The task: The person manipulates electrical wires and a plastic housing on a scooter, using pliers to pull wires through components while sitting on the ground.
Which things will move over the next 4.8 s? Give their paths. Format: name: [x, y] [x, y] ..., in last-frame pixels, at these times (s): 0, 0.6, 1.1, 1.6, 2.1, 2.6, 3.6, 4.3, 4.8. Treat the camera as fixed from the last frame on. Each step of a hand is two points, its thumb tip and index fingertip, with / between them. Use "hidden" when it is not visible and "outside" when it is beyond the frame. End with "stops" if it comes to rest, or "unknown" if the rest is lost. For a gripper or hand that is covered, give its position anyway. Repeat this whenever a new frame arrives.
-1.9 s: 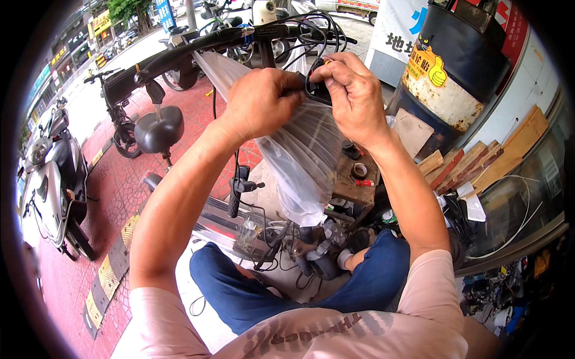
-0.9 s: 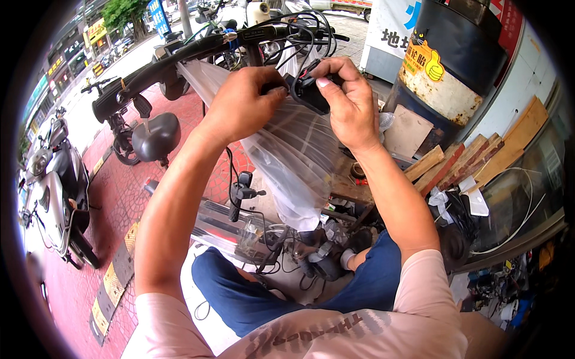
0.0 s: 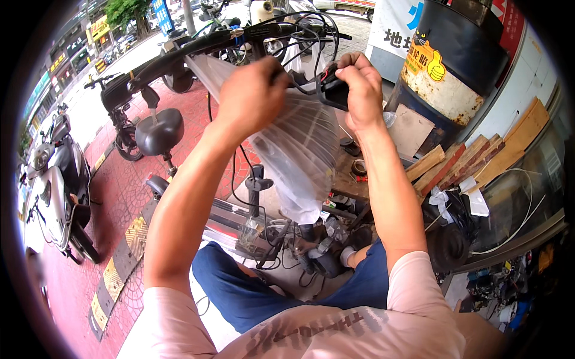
black handlebar grip control with cable: [256, 185] [259, 190] [252, 191] [224, 229] [245, 256] [269, 215] [306, 264] [296, 280] [297, 282]
black plastic housing with wires: [335, 92] hidden hidden hidden [320, 105] [320, 105] hidden hidden hidden
left hand: [283, 74]/[277, 73] [261, 51]/[258, 48] [243, 113]/[250, 105] [134, 195]/[145, 209] [174, 216]/[199, 227] [255, 224]/[246, 211] [292, 259]/[299, 250] [300, 275]/[303, 270] [298, 263]/[301, 271]
right hand: [340, 71]/[340, 68] [283, 92]/[284, 71] [260, 69]/[263, 78] [255, 90]/[257, 78] [234, 238]/[233, 232] [256, 204]/[261, 201] [304, 271]/[319, 268] [392, 226]/[389, 225] [387, 280]/[389, 280]

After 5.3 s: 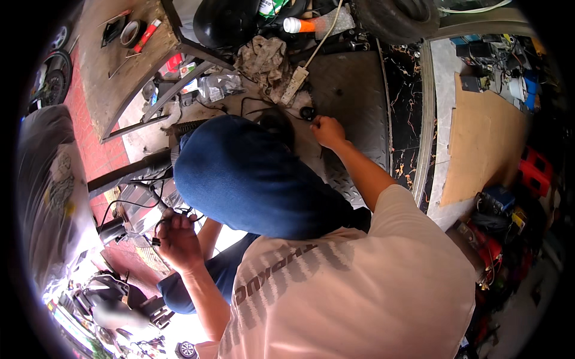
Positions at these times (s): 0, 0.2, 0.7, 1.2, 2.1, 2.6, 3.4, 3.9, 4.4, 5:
black handlebar grip control with cable: [182, 216] [180, 212] [202, 227] [196, 217] hidden hidden [237, 209] [228, 179] [317, 150] [505, 104]
left hand: [159, 228]/[168, 215] [166, 231]/[173, 221] [172, 224]/[185, 236] [187, 218]/[200, 232] [183, 204]/[186, 204] [190, 196]/[196, 210] [212, 196]/[223, 204] [231, 214]/[242, 214] [220, 266]/[242, 256] [506, 42]/[501, 55]
right hand: [312, 127]/[315, 124] [308, 118]/[309, 117] [346, 7]/[350, 7] outside [345, 192]/[360, 170] [342, 176]/[356, 160] [359, 189]/[366, 163] [317, 142]/[322, 143] [397, 312]/[394, 319] [461, 292]/[456, 294]

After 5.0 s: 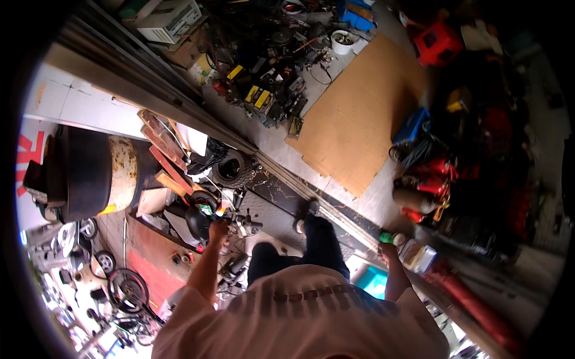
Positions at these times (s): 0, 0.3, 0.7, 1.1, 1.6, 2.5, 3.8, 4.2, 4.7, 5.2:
black handlebar grip control with cable: [244, 222] [262, 177] [264, 167] hidden hidden [288, 24] hidden hidden outside outside
black-handled scissors: hidden hidden hidden hidden hidden [309, 12] outside outside outside outside
left hand: [225, 222]/[228, 225] [242, 192]/[246, 193] [254, 171]/[256, 174] [280, 216]/[284, 217] [305, 136]/[310, 139] [301, 20]/[306, 26] outside outside outside unknown
right hand: [377, 244]/[378, 247] [398, 155]/[397, 156] [385, 121]/[386, 123] [277, 50]/[281, 50] [238, 40]/[241, 40] [312, 14]/[306, 19] outside outside outside outside

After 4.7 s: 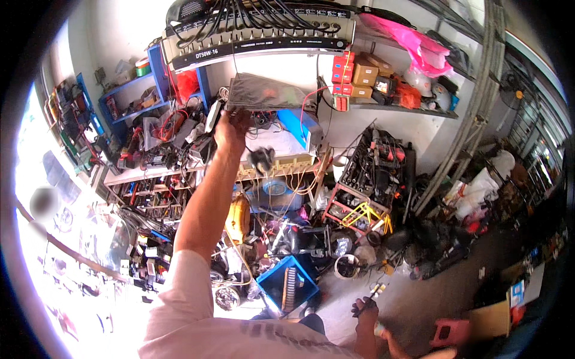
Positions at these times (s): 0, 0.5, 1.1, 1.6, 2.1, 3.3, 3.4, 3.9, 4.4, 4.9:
black handlebar grip control with cable: [261, 160] [237, 200] [205, 260] hidden hidden hidden hidden hidden hidden hidden
black-handled scissors: [364, 307] [389, 275] [307, 243] [216, 267] [222, 273] [231, 278] [231, 278] [231, 278] [234, 279] [227, 274]
left hand: [223, 110]/[236, 105] [223, 83]/[232, 83] [176, 244]/[187, 247] [151, 255]/[158, 244] [178, 245]/[197, 239] [187, 243]/[208, 238] [187, 243]/[208, 238] [188, 242]/[209, 239] [189, 243]/[207, 239] [188, 245]/[195, 252]
right hand: [357, 302]/[364, 298] [384, 271]/[390, 267] [297, 250]/[299, 238] [219, 289]/[212, 271] [219, 288]/[226, 273] [224, 291]/[229, 278] [224, 291]/[229, 278] [226, 291]/[229, 280] [227, 291]/[230, 281] [221, 286]/[227, 280]

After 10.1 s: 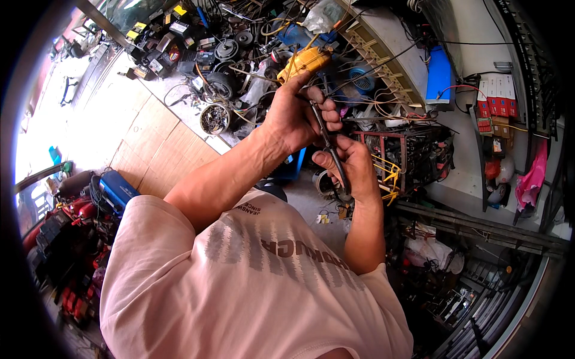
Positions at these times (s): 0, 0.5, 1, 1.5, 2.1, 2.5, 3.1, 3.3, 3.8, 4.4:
black handlebar grip control with cable: hidden hidden hidden hidden [111, 120] [52, 117] hidden hidden hidden hidden
black-handled scissors: [327, 144] [325, 144] [318, 147] [287, 181] [152, 183] [71, 133] [60, 61] hidden [84, 38] [68, 38]
left hand: [307, 72]/[312, 97] [302, 71]/[309, 96] [300, 68]/[304, 97] [261, 93]/[275, 114] [111, 116]/[110, 132] [52, 106]/[48, 118] unknown
right hand: [313, 157]/[321, 154] [311, 159]/[318, 154] [300, 161]/[313, 156] [271, 194]/[292, 175] [146, 204]/[152, 164] [69, 152]/[72, 122] [59, 62]/[63, 58] unknown

